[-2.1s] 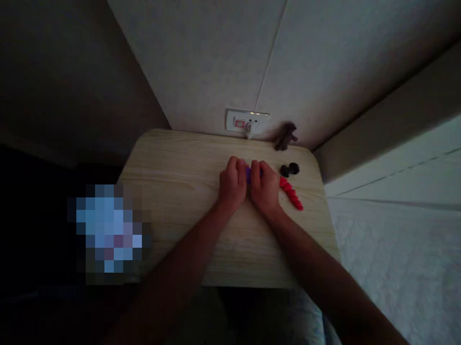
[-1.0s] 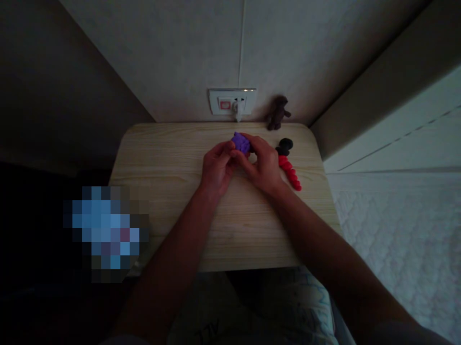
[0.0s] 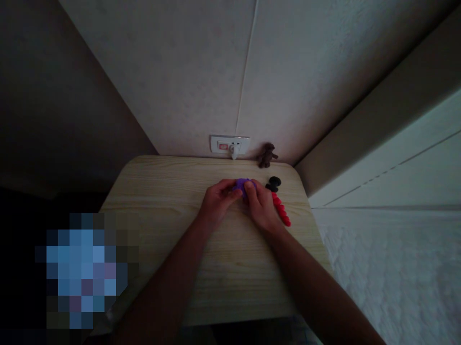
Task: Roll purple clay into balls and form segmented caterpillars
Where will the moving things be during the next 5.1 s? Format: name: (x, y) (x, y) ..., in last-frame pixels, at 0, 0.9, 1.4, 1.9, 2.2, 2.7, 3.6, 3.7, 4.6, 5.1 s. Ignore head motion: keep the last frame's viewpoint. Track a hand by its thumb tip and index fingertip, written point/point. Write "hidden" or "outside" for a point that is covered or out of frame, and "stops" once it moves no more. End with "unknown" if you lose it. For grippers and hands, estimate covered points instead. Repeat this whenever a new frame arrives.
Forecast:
large purple clay lump: (243, 185) (238, 185) (236, 182) (237, 186) (240, 186) (236, 184) (237, 186) (238, 186) (231, 186) (235, 184)
left hand: (244, 190)/(242, 183) (240, 187)/(235, 187) (234, 185)/(231, 173) (237, 187)/(233, 181) (243, 199)/(239, 178) (237, 187)/(234, 179) (235, 185)/(240, 185) (236, 186)/(240, 185) (237, 186)/(234, 176) (236, 187)/(235, 176)
right hand: (245, 182)/(245, 196) (238, 187)/(240, 198) (234, 188)/(235, 188) (238, 189)/(241, 195) (241, 187)/(243, 192) (244, 186)/(236, 174) (233, 191)/(229, 177) (232, 191)/(229, 179) (237, 185)/(229, 182) (233, 187)/(233, 177)

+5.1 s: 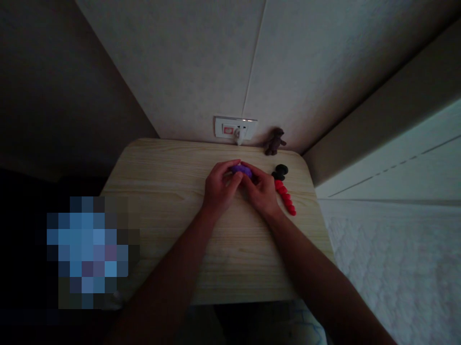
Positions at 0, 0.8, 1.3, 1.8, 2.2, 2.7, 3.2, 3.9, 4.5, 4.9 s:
left hand: (241, 173)/(240, 162) (238, 168)/(235, 164) (238, 168)/(233, 163) (239, 168)/(234, 165) (236, 169)/(233, 168) (235, 175)/(233, 163) (241, 172)/(244, 167) (240, 167)/(236, 166) (255, 181)/(246, 160) (250, 178)/(244, 165)
right hand: (238, 172)/(238, 163) (240, 172)/(240, 169) (246, 166)/(250, 165) (238, 176)/(241, 158) (233, 179)/(236, 162) (234, 176)/(236, 171) (236, 175)/(239, 173) (235, 177)/(239, 175) (250, 166)/(247, 176) (248, 167)/(246, 175)

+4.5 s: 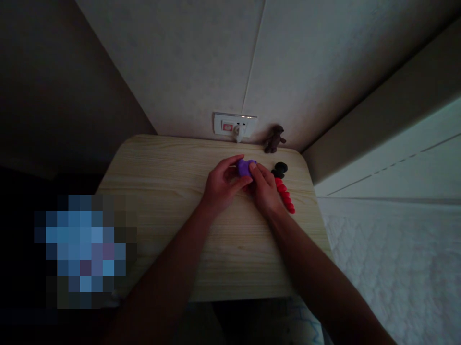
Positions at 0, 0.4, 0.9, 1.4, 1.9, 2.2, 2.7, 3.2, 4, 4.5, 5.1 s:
large purple clay lump: (245, 168) (242, 170) (242, 170) (244, 166) (236, 170) (239, 167) (239, 169) (237, 169) (232, 179) (230, 175) (227, 170)
left hand: (255, 178)/(245, 157) (250, 176)/(244, 162) (245, 169)/(240, 167) (247, 173)/(243, 159) (241, 168)/(237, 162) (240, 166)/(238, 160) (244, 172)/(241, 163) (242, 166)/(237, 168) (238, 167)/(233, 181) (230, 165)/(231, 179) (220, 160)/(221, 167)
right hand: (250, 163)/(246, 174) (247, 164)/(245, 173) (240, 175)/(246, 167) (244, 168)/(250, 166) (240, 168)/(242, 166) (235, 174)/(238, 163) (244, 166)/(242, 170) (239, 169)/(237, 169) (241, 166)/(240, 188) (235, 169)/(236, 189) (235, 175)/(233, 168)

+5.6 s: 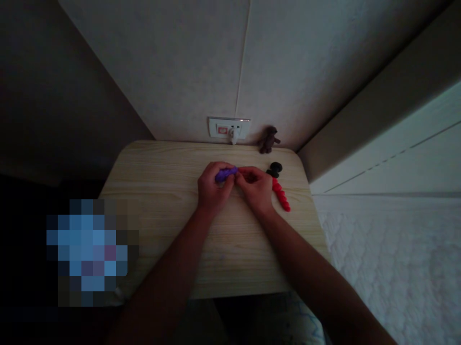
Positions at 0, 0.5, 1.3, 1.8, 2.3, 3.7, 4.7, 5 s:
large purple clay lump: (225, 174) (223, 171) (215, 172) (215, 173) (213, 172) (207, 173) stops
left hand: (232, 175)/(232, 169) (230, 169)/(228, 164) (219, 169)/(220, 165) (219, 170)/(220, 166) (216, 173)/(219, 168) (234, 178)/(238, 181) stops
right hand: (234, 174)/(235, 171) (235, 171)/(236, 171) (229, 173)/(231, 174) (233, 171)/(238, 170) (237, 168)/(235, 165) (236, 170)/(238, 166) (236, 169)/(239, 170) (242, 164)/(239, 167)

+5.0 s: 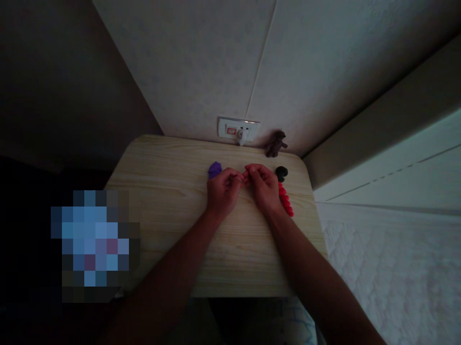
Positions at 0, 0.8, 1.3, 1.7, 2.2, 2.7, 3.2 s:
left hand: (240, 177)/(243, 181) (232, 166)/(241, 173) (226, 127)/(266, 129) (209, 72)/(251, 67) (254, 76)/(303, 55) unknown
right hand: (249, 166)/(245, 169) (246, 175)/(240, 162) (235, 189)/(236, 134) (207, 177)/(247, 87) (267, 116)/(297, 42) (260, 126)/(300, 23) (228, 166)/(262, 33)

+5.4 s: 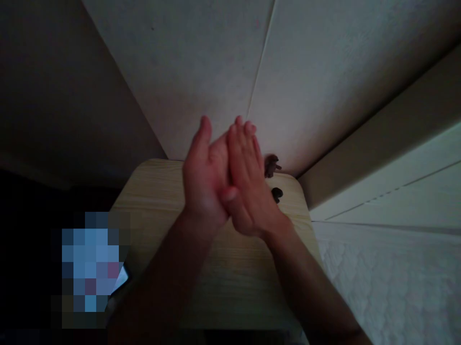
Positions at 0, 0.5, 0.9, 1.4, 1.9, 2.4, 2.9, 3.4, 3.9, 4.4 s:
left hand: (205, 119)/(237, 112) (249, 134)/(280, 113) (212, 126)/(247, 122) (169, 125)/(218, 123) (173, 131)/(210, 126) (186, 130)/(208, 128) (209, 182)/(211, 182) (211, 194)/(212, 187) (225, 205)/(228, 205) (225, 205)/(230, 206)
right hand: (224, 198)/(229, 124) (262, 174)/(258, 108) (179, 222)/(201, 134) (198, 197)/(197, 142) (226, 184)/(205, 174) (253, 158)/(245, 152) (233, 215)/(239, 210) (236, 214)/(231, 205) (233, 228)/(239, 216) (237, 215)/(230, 211)

